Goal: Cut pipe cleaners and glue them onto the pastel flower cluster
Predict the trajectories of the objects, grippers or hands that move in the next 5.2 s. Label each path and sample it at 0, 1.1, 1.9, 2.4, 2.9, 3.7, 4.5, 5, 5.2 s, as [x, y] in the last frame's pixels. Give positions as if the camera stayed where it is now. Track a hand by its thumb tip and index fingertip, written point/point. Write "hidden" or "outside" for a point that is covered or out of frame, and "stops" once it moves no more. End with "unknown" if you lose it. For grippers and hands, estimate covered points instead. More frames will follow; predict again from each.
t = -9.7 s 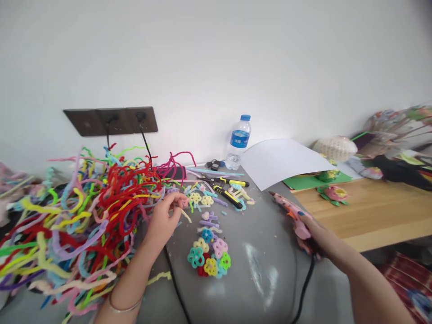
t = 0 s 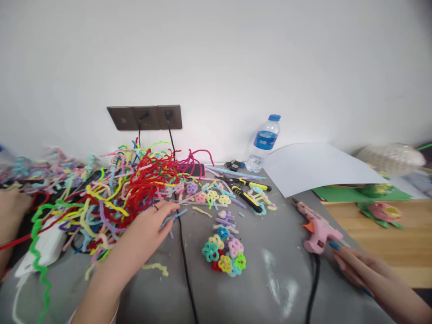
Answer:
black and yellow pliers: [243, 189] [243, 189] [235, 181] [270, 161] [204, 215] [206, 213] [242, 175] [232, 178] [228, 179]
short light blue pipe cleaner: [174, 217] [183, 208] [179, 207] [181, 207] [172, 205] [173, 210] hidden hidden hidden
left hand: [168, 217]/[179, 208] [173, 214]/[177, 217] [170, 213]/[173, 214] [173, 214]/[175, 215] [164, 212]/[165, 217] [171, 213]/[171, 219] [179, 205]/[185, 208] stops
right hand: [334, 243]/[345, 273] [339, 247]/[352, 282] [241, 185]/[243, 178] [277, 177]/[278, 163] [216, 231]/[211, 214] [218, 224]/[213, 213] [244, 183]/[247, 175] unknown

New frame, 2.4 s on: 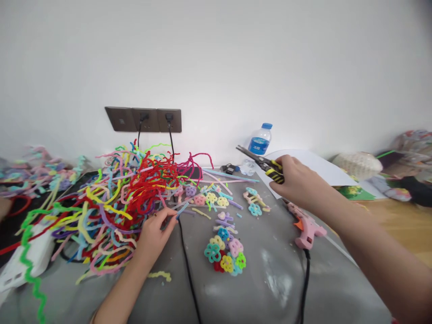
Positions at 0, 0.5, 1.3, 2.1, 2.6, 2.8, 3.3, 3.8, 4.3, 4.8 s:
black and yellow pliers: [266, 165] [206, 216] [207, 214] [239, 178] [228, 181] [225, 182] [239, 189] stops
short light blue pipe cleaner: [181, 210] [171, 208] [171, 213] hidden hidden hidden [188, 206] [191, 204] [196, 200] [208, 218]
left hand: [174, 216]/[176, 218] [166, 214]/[167, 220] [173, 215]/[173, 221] [179, 208]/[184, 210] [180, 209]/[184, 211] [179, 210]/[183, 210] [182, 207]/[186, 209] [190, 209]/[193, 206] [185, 212]/[188, 211] [192, 222]/[199, 215]
right hand: [272, 179]/[272, 166] [218, 231]/[212, 215] [219, 225]/[214, 214] [241, 185]/[243, 178] unknown

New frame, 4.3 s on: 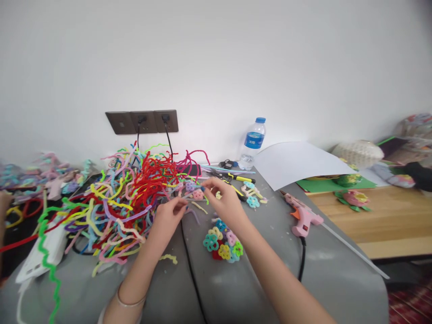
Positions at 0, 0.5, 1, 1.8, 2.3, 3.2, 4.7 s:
short light blue pipe cleaner: [194, 194] [204, 209] [217, 223] [228, 236] [230, 244] [225, 224] [226, 229]
left hand: [184, 206]/[187, 205] [190, 214]/[196, 207] [204, 221]/[208, 227] [218, 233]/[219, 239] [233, 250]/[223, 256] [222, 227]/[218, 230] [229, 236]/[222, 236]
right hand: [205, 190]/[201, 189] [221, 208]/[213, 211] [229, 225]/[222, 229] [237, 230]/[234, 238] [237, 235]/[236, 243] [234, 220]/[231, 226] [228, 221]/[230, 228]

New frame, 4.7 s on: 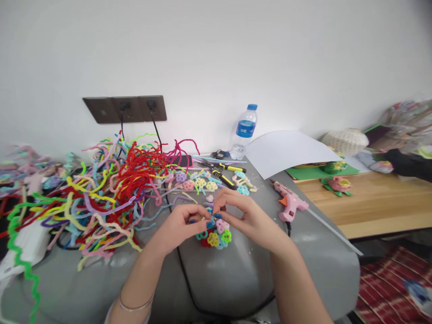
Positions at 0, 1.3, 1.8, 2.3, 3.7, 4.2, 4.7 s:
short light blue pipe cleaner: [212, 219] [213, 217] [211, 212] [210, 208] [210, 216] [215, 225] [212, 221]
left hand: [216, 225]/[209, 225] [220, 221]/[211, 223] [214, 213]/[201, 222] [214, 204]/[207, 217] [212, 214]/[207, 226] [219, 225]/[219, 237] [216, 223]/[211, 225]
right hand: [214, 211]/[215, 218] [217, 210]/[216, 216] [219, 208]/[216, 214] [213, 210]/[212, 212] [214, 220]/[212, 228] [217, 225]/[221, 230] [216, 223]/[212, 226]

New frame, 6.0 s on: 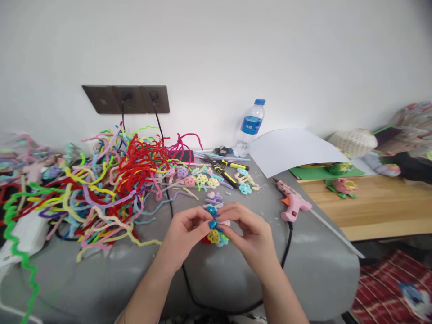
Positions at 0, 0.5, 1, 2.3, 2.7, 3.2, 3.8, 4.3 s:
short light blue pipe cleaner: [215, 221] [215, 221] [214, 218] [216, 222] [222, 223] [227, 200] [223, 200] [221, 203]
left hand: [219, 220]/[212, 226] [219, 219]/[214, 228] [213, 220]/[216, 225] [213, 221]/[216, 228] [219, 221]/[222, 229] [190, 207]/[192, 211] stops
right hand: [216, 222]/[215, 224] [217, 221]/[218, 227] [218, 219]/[214, 223] [221, 221]/[221, 225] [226, 221]/[225, 224] [232, 199]/[229, 201] [228, 198]/[225, 201] [228, 199]/[226, 201]

